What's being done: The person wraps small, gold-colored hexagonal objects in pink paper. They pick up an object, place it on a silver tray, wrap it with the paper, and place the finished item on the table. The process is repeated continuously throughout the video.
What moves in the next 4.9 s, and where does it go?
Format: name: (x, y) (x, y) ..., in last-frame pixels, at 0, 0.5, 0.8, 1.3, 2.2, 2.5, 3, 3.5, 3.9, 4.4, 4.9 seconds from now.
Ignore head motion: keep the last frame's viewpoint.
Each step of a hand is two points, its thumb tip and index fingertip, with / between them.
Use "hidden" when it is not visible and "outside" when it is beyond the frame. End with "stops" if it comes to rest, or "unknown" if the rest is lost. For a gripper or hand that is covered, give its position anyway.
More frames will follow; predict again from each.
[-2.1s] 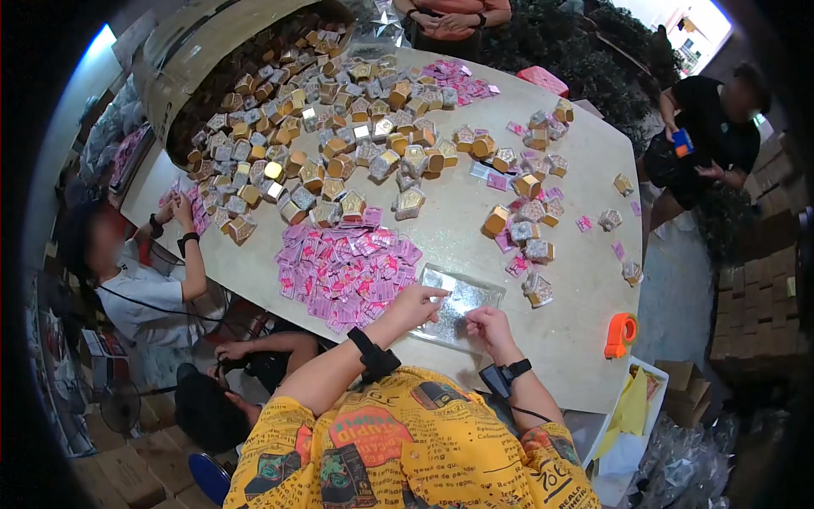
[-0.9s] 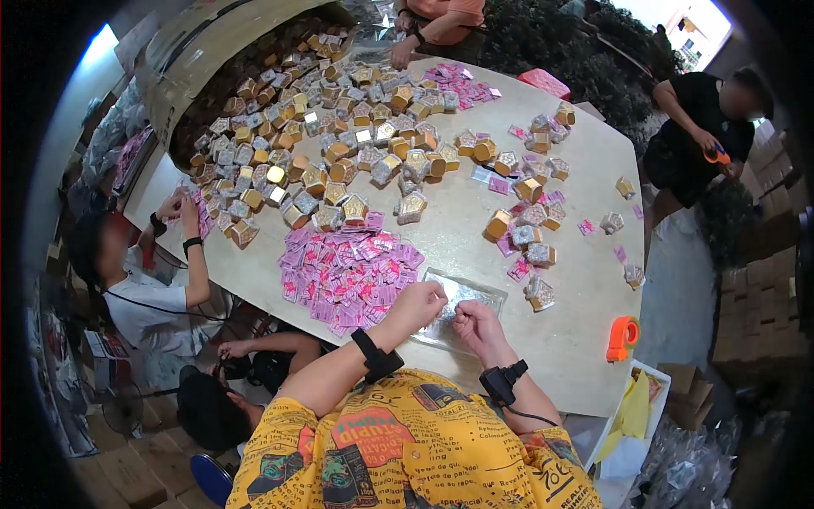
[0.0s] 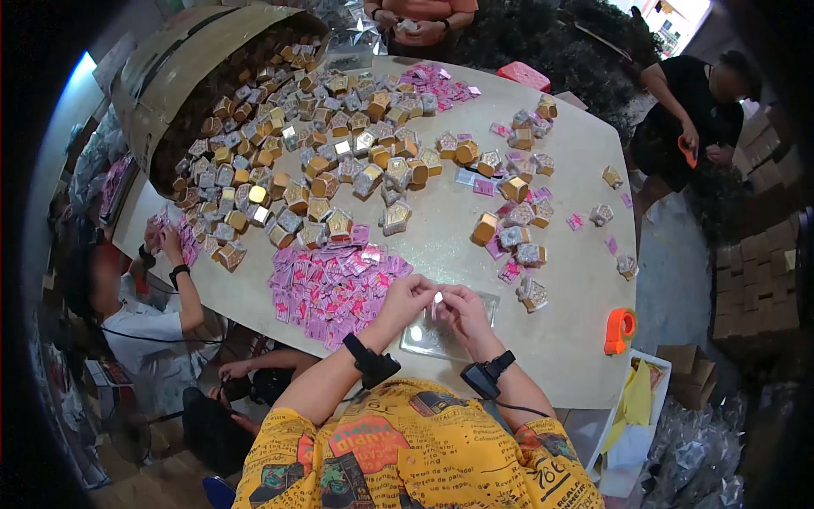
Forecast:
gold house-shaped ornament: (396, 216) (396, 216) (396, 216) (396, 216) (398, 216) (387, 212) (416, 234) (440, 247) stops
left hand: (434, 293)/(434, 293) (422, 299)/(429, 291) (424, 298)/(433, 288) (418, 295)/(416, 292) (394, 245)/(404, 222) (391, 235)/(395, 214) (402, 226)/(412, 228) (424, 238)/(440, 237) (427, 241)/(431, 236) (429, 244)/(430, 234) (434, 247)/(425, 233)
right hand: (446, 293)/(442, 293) (431, 300)/(430, 306) (429, 299)/(430, 305) (428, 298)/(427, 302) (454, 295)/(457, 296) (451, 297)/(455, 297) (462, 280)/(462, 277) stops

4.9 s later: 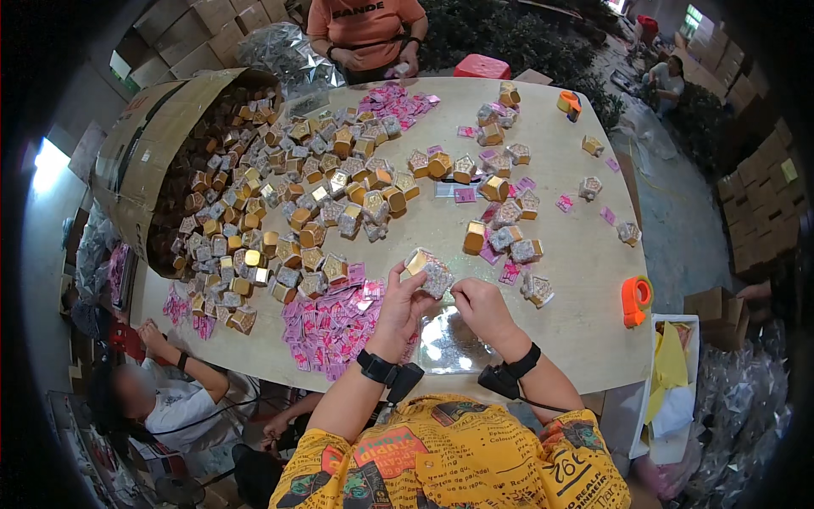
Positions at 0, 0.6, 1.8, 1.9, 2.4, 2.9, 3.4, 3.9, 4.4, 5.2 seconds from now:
gold house-shaped ornament: (430, 272) (427, 272) (425, 278) (418, 279) (422, 277) (420, 280) (416, 274) (415, 276) (411, 281) (436, 290)
left hand: (422, 275)/(412, 261) (421, 276)/(406, 257) (418, 278)/(409, 273) (413, 279)/(405, 273) (413, 274)/(405, 271) (410, 277)/(403, 272) (414, 275)/(397, 263) (407, 273)/(400, 269) (407, 274)/(407, 273) (419, 274)/(434, 281)
right hand: (457, 294)/(456, 291) (454, 295)/(450, 297) (445, 296)/(448, 296) (442, 299)/(443, 296) (442, 303)/(445, 301) (436, 304)/(440, 300) (441, 299)/(443, 296) (439, 299)/(445, 297) (442, 301)/(445, 296) (458, 299)/(464, 303)

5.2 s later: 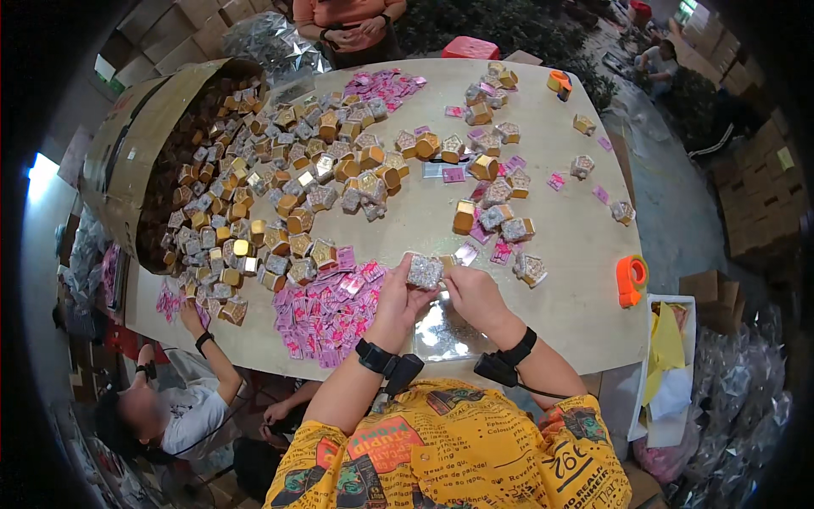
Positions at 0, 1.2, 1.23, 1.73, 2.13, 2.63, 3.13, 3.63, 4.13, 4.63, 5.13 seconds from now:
gold house-shaped ornament: (425, 271) (405, 269) (405, 269) (417, 272) (432, 266) (554, 183) (567, 180) stops
pink paper tag with string: hidden hidden hidden hidden hidden (546, 203) (567, 204) stops
pink paper tag with string: hidden hidden hidden hidden hidden hidden hidden hidden hidden (340, 286) (387, 286)
left hand: (407, 255)/(422, 262) (397, 253)/(409, 259) (397, 253)/(409, 259) (407, 257)/(419, 264) (403, 259)/(402, 261) (345, 290)/(339, 277) (342, 287)/(336, 278) (339, 296)/(331, 293) (348, 290)/(343, 288) (332, 295)/(329, 298) (371, 295)/(371, 297)
right hand: (447, 279)/(453, 283) (434, 293)/(431, 292) (435, 294)/(431, 292) (435, 293)/(441, 298) (453, 269)/(460, 273) (467, 311)/(466, 309) (457, 325)/(456, 322) (460, 326)/(459, 323) (483, 313)/(483, 313) (473, 312)/(476, 312) (468, 311)/(470, 309)

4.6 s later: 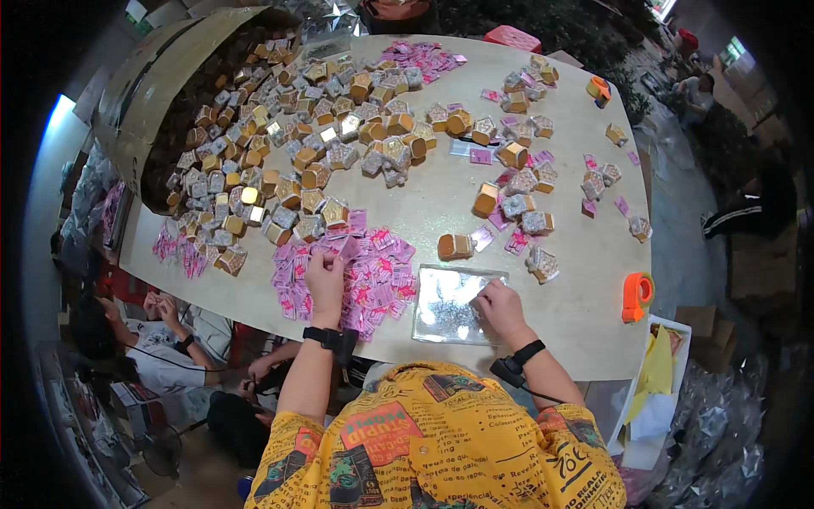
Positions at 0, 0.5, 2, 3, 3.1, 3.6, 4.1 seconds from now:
pink paper tag with string: (348, 249) (398, 256) (405, 276) (423, 282) (422, 281) (425, 285) (438, 296)
left hand: (338, 257)/(335, 259) (380, 263)/(379, 265) (388, 282)/(388, 282) (402, 283)/(402, 285) (402, 282)/(402, 285) (408, 287)/(406, 286) (429, 289)/(429, 281)
right hand: (480, 298)/(483, 298) (476, 295)/(479, 294) (479, 303)/(483, 300) (468, 269)/(465, 262) (472, 268)/(470, 261) (463, 263)/(461, 257) (455, 272)/(451, 268)

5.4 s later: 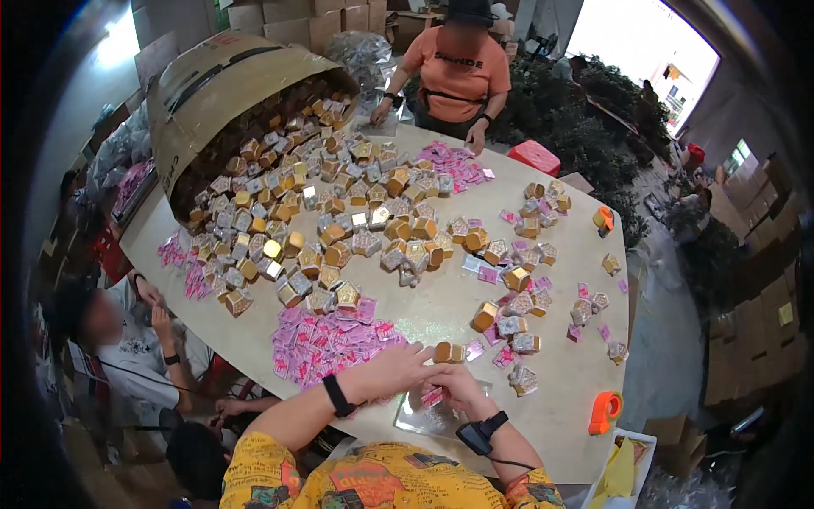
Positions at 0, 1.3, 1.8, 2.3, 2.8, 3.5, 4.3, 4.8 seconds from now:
gold house-shaped ornament: (410, 275) (411, 263) (411, 304) (400, 317) (394, 319) (394, 325) (407, 349) (471, 334)
pink paper tag with string: (431, 396) hidden hidden hidden hidden hidden (433, 392) (495, 357)
left hand: (420, 376)/(441, 365) (429, 274)/(423, 247) (406, 304)/(407, 297) (400, 322)/(396, 309) (399, 332)/(374, 310) (403, 336)/(377, 318) (414, 358)/(394, 343) (415, 355)/(405, 340)
right hand: (429, 378)/(421, 377) (449, 340)/(450, 340) (429, 326)/(431, 326) (420, 336)/(423, 335) (415, 345)/(420, 343) (415, 348)/(418, 345) (425, 373)/(432, 372) (489, 329)/(493, 331)

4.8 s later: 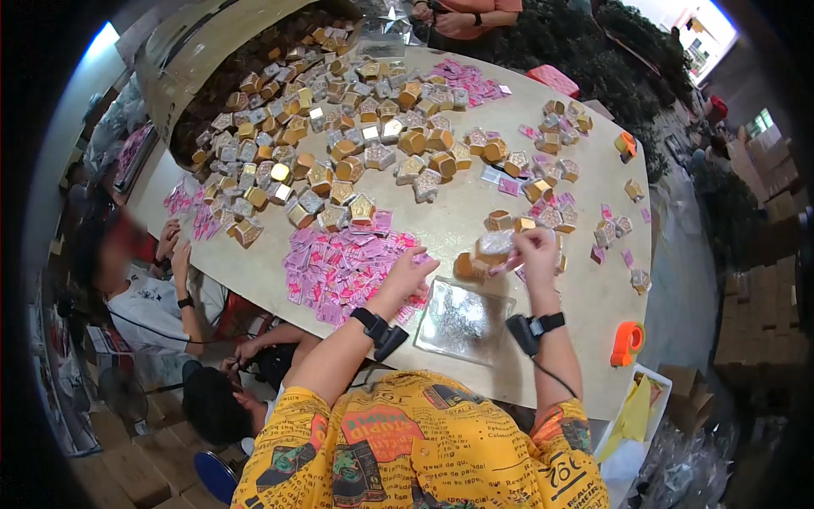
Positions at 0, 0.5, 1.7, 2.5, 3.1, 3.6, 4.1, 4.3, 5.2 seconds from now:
gold house-shaped ornament: (495, 247) (513, 185) stops
gold house-shaped ornament: (426, 185) (426, 185) (426, 185) (426, 185) (426, 185) (426, 185) (426, 185) (418, 184) (426, 226)
pink paper tag with string: hidden hidden (414, 281) (417, 260) (429, 301) (447, 297) hidden hidden hidden
left hand: (436, 268)/(425, 253) (411, 296)/(417, 284) (404, 279)/(402, 282) (414, 279)/(411, 265) (414, 288)/(411, 284) (427, 279)/(427, 275) (447, 252)/(443, 258) (440, 201)/(438, 187) (428, 230)/(415, 219)
right hand: (514, 240)/(518, 242) (460, 330)/(461, 324) (473, 311)/(473, 309) (438, 287)/(439, 285) (433, 280)/(435, 283) (443, 278)/(441, 281) (459, 264)/(457, 259) (469, 252)/(470, 249) (451, 253)/(452, 251)

